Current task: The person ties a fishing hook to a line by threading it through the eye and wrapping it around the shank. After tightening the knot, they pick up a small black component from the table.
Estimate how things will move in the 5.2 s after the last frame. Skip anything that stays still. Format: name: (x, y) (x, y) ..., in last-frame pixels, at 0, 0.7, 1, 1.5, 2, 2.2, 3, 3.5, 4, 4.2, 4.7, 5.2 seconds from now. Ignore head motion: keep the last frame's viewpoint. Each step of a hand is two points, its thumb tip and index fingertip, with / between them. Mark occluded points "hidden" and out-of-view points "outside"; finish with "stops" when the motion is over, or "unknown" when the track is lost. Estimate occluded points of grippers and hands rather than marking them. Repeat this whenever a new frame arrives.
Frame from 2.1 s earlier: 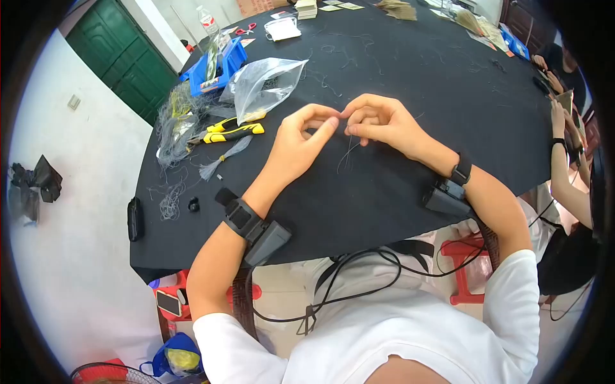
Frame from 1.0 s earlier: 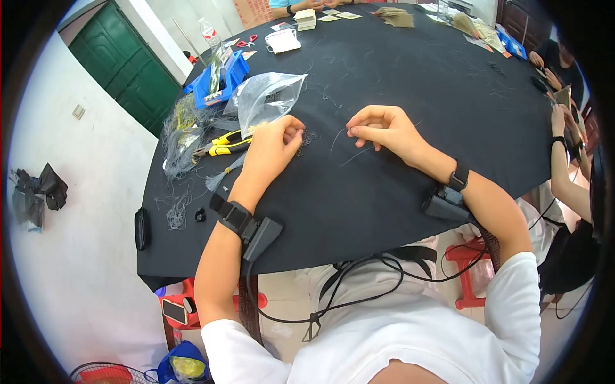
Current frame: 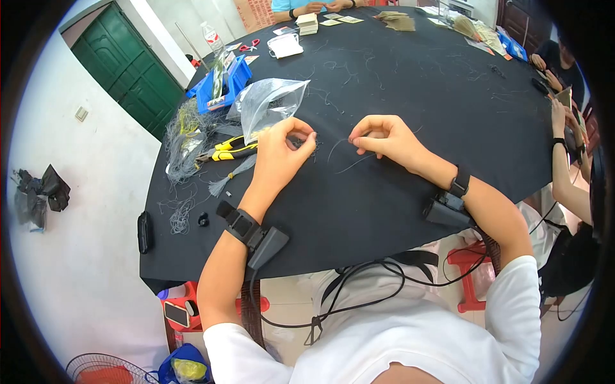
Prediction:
small metal fishing hook: (315, 135) (313, 128) (316, 129) (345, 135) (344, 140) (343, 137) hidden hidden hidden hidden hidden hidden
left hand: (312, 136)/(309, 134) (311, 130)/(308, 128) (313, 129)/(312, 125) (337, 140)/(338, 131) (336, 141)/(339, 135) (337, 138)/(339, 135) (346, 177)/(346, 167) (342, 165)/(343, 163) (344, 183)/(341, 171) (344, 177)/(345, 151) (341, 181)/(336, 174) (339, 179)/(341, 170)

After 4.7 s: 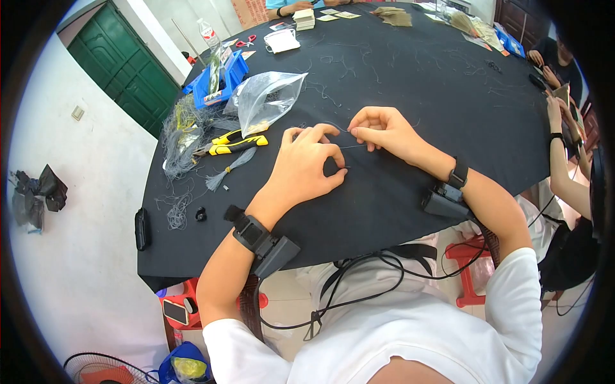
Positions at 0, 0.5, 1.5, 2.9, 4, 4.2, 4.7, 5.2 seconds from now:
left hand: (339, 173)/(335, 166) (337, 172)/(339, 162) (340, 142)/(337, 140) (343, 137)/(348, 140) (343, 138)/(342, 136) stops

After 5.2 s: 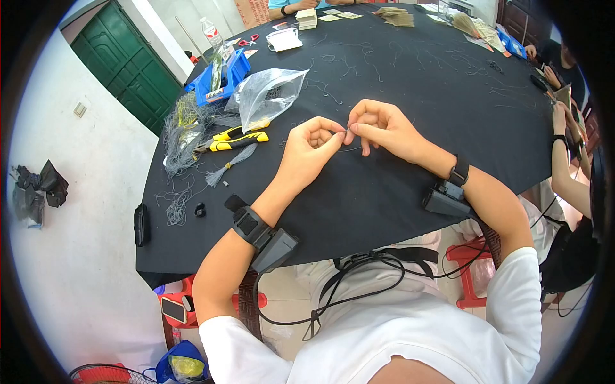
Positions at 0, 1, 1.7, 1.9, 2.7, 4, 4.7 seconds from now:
thin gray fishing line: (348, 132) (350, 145) stops

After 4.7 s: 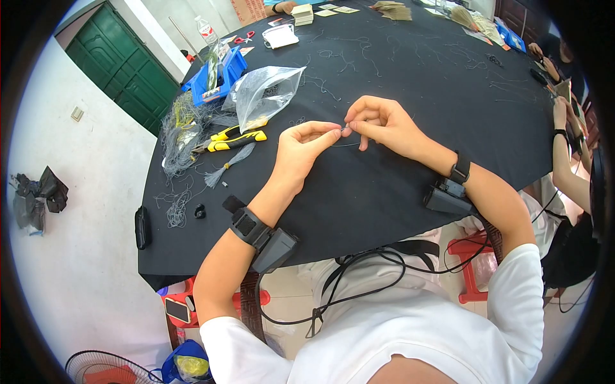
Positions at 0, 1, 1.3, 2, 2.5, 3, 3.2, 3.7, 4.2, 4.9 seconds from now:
thin gray fishing line: (346, 145) (345, 145) (345, 145) (346, 145) (359, 108) (365, 109) (367, 108) (375, 106) (360, 138) (353, 136)
small metal fishing hook: (344, 128) (342, 127) (343, 128) (340, 127) (347, 131) (355, 145) (358, 150) (357, 150) (347, 134) (349, 132)
left hand: (339, 134)/(342, 127) (337, 130)/(340, 127) (338, 133)/(341, 128) (337, 129)/(339, 126) (342, 132)/(344, 129) (352, 146)/(354, 143) (355, 151)/(355, 147) (355, 151)/(355, 147) (341, 137)/(342, 132) (341, 136)/(344, 129)
right hand: (355, 124)/(350, 123) (356, 123)/(350, 123) (355, 123)/(350, 122) (369, 145)/(366, 138) (380, 98)/(379, 96) (394, 73)/(391, 71) (393, 72)/(388, 71) (404, 65)/(403, 61) (360, 120)/(355, 118) (362, 131)/(359, 134)

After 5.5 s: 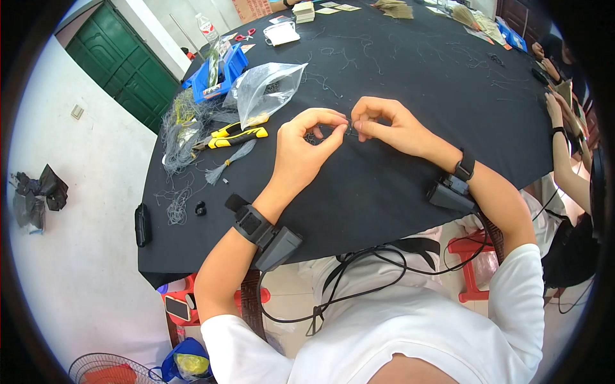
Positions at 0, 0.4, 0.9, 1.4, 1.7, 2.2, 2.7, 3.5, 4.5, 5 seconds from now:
small metal fishing hook: (348, 127) (349, 126) (350, 127) (345, 124) (349, 125) (337, 120) (346, 125) (342, 117) (365, 135) (339, 115)
left hand: (340, 130)/(342, 121) (340, 130)/(344, 121) (341, 131)/(343, 123) (339, 125)/(340, 120) (342, 125)/(345, 122) (332, 119)/(333, 114) (341, 130)/(341, 123) (336, 120)/(336, 111) (357, 137)/(357, 130) (333, 118)/(333, 111)
right hand: (359, 125)/(357, 127) (360, 125)/(359, 128) (360, 127)/(360, 129) (357, 127)/(357, 129) (352, 139)/(354, 137) (356, 136)/(358, 131) (363, 121)/(363, 116) (351, 148)/(354, 147) (361, 119)/(361, 120) (349, 151)/(352, 148)

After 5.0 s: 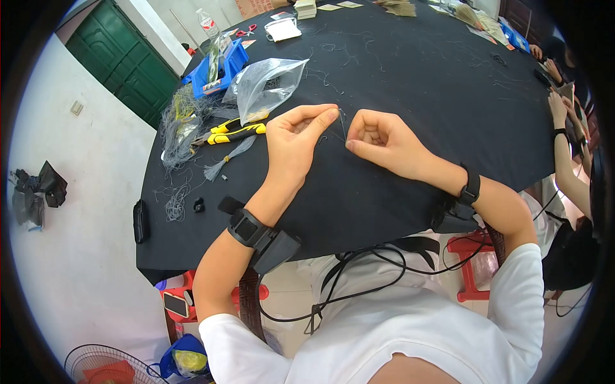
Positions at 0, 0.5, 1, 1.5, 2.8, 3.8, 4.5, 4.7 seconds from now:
thin gray fishing line: (344, 132) (369, 126) (366, 133) (353, 131) (362, 137) (346, 133) (365, 132) (367, 130)
small metal fishing hook: (340, 111) (367, 135) (365, 132) (353, 122) (360, 125) (343, 115) (370, 143) (373, 145)
left hand: (335, 114)/(335, 107) (361, 137)/(361, 132) (357, 133)/(359, 126) (347, 124)/(348, 116) (352, 129)/(353, 124) (336, 118)/(337, 111) (361, 147)/(361, 141) (363, 147)/(365, 142)
right hand: (351, 148)/(354, 146) (366, 112)/(365, 108) (356, 132)/(357, 132) (362, 131)/(360, 127) (361, 121)/(359, 121) (353, 144)/(353, 143) (366, 120)/(364, 115) (366, 116)/(364, 111)

